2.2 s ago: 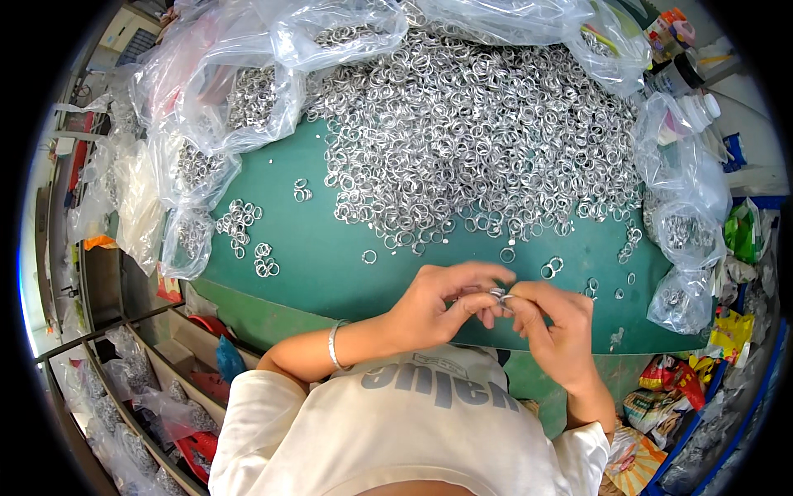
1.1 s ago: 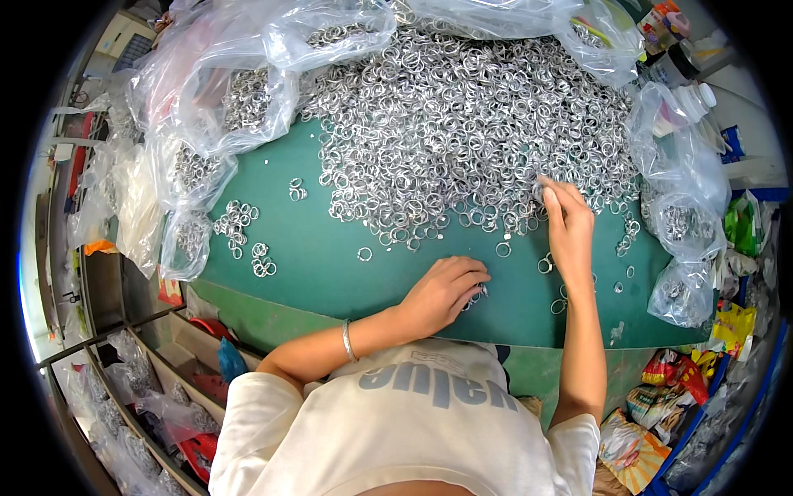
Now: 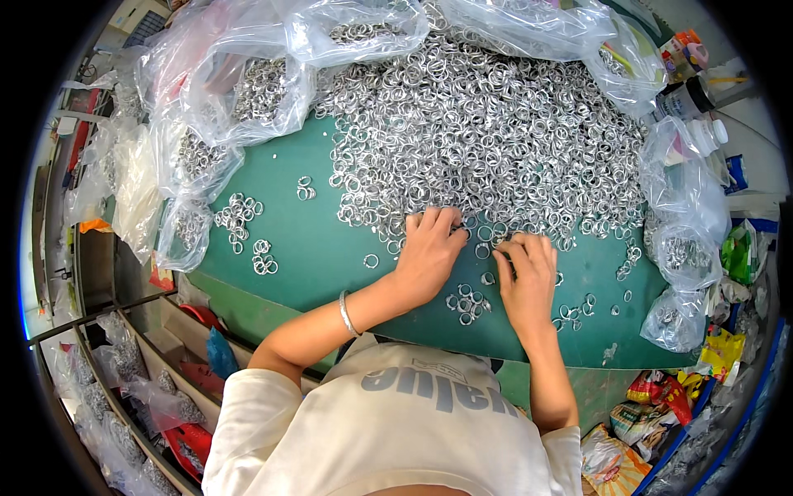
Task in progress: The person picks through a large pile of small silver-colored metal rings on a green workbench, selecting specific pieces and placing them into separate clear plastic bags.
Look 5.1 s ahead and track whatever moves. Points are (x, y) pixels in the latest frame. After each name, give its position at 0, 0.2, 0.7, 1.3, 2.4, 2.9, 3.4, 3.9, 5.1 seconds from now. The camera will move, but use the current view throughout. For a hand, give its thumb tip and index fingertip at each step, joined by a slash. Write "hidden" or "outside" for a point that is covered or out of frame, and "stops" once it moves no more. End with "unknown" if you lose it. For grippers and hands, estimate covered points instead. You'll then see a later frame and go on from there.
silver ring: hidden (456, 232) (308, 270) (320, 268) (318, 277) stops
left hand: (463, 247)/(465, 235) (448, 247)/(451, 237) (322, 277)/(310, 263) (331, 276)/(317, 260) (342, 286)/(330, 262) (246, 221)/(243, 212) (316, 206)/(309, 178) (338, 201)/(334, 177) (406, 229)/(417, 207)
right hand: (497, 255)/(500, 246) (494, 257)/(499, 247) (495, 242)/(502, 233) (497, 241)/(499, 237) (352, 271)/(352, 267) (373, 237)/(368, 218) (386, 220)/(375, 200) (388, 199)/(385, 176) (510, 294)/(514, 279)

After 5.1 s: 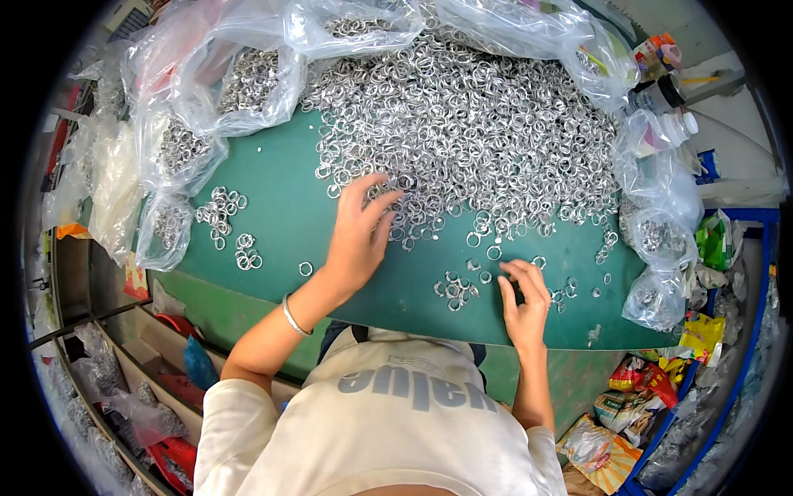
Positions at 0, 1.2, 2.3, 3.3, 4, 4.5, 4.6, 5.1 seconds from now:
left hand: (393, 219)/(405, 197) (422, 266)/(425, 245) (401, 229)/(412, 195) (342, 138)/(341, 119) (398, 204)/(397, 195) (433, 287)/(456, 268) (429, 286)/(454, 266) (435, 287)/(462, 270)
right hand: (495, 282)/(499, 266) (468, 236)/(472, 231) (426, 224)/(426, 177) (495, 150)/(504, 129) (479, 202)/(480, 191) (508, 251)/(509, 242) (514, 260)/(516, 251) (495, 242)/(502, 229)

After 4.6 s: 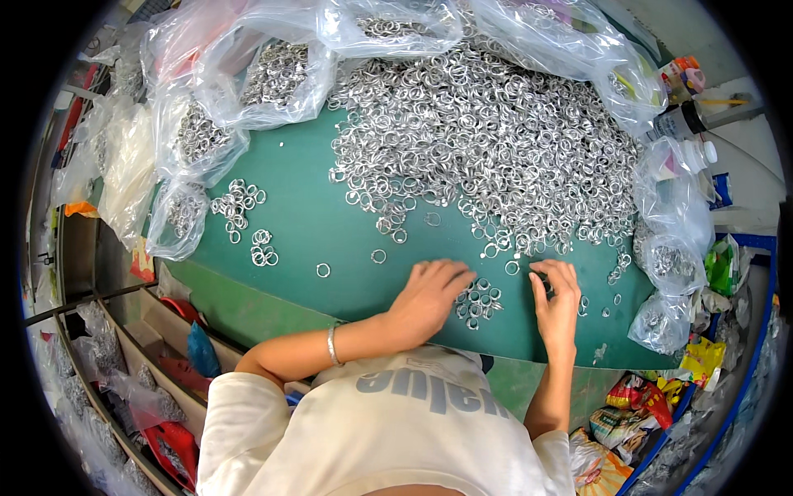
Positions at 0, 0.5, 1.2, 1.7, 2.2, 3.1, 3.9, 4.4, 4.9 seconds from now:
silver ring: hidden hidden hidden hidden hidden (385, 226) (414, 235) outside hidden
silver ring: hidden hidden hidden hidden hidden (395, 229) (431, 253) (435, 255) (424, 244)
left hand: (445, 295)/(471, 276) (450, 296)/(478, 281) (410, 243)/(408, 209) (351, 186)/(351, 175) (358, 212)/(352, 202) (378, 233)/(377, 223) (412, 227)/(420, 219) outside (364, 211)/(365, 192)
right hand: (530, 275)/(533, 266) (512, 256)/(521, 243) (487, 249)/(488, 236) (488, 247)/(489, 236) (430, 243)/(424, 229) (401, 236)/(400, 225) (438, 250)/(435, 244) (441, 254)/(439, 247) (430, 243)/(427, 236)

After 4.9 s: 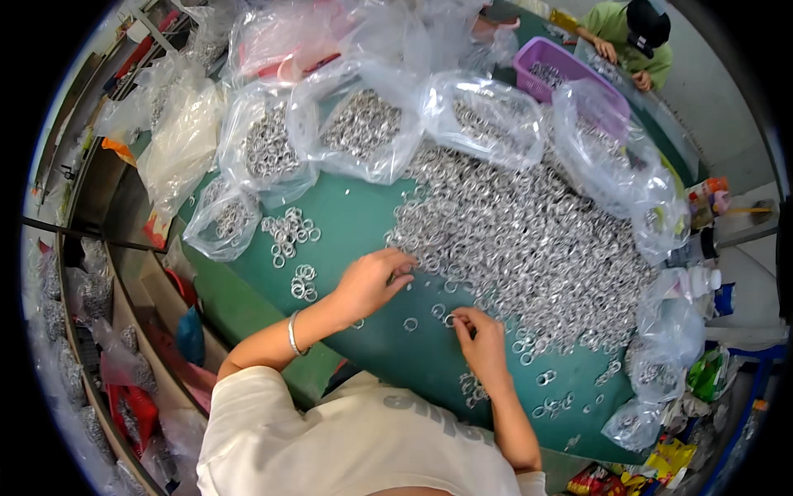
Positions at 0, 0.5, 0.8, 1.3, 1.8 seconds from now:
silver ring: (450, 320) (437, 313) (437, 311) hidden hidden
left hand: (408, 279)/(414, 262) (404, 298)/(406, 279) (415, 329)/(419, 313) (425, 319)/(430, 304) (416, 321)/(425, 305)
right hand: (455, 320)/(454, 314) (442, 304)/(446, 292) (438, 297)/(441, 289) (587, 204)/(585, 192) (540, 297)/(538, 281)

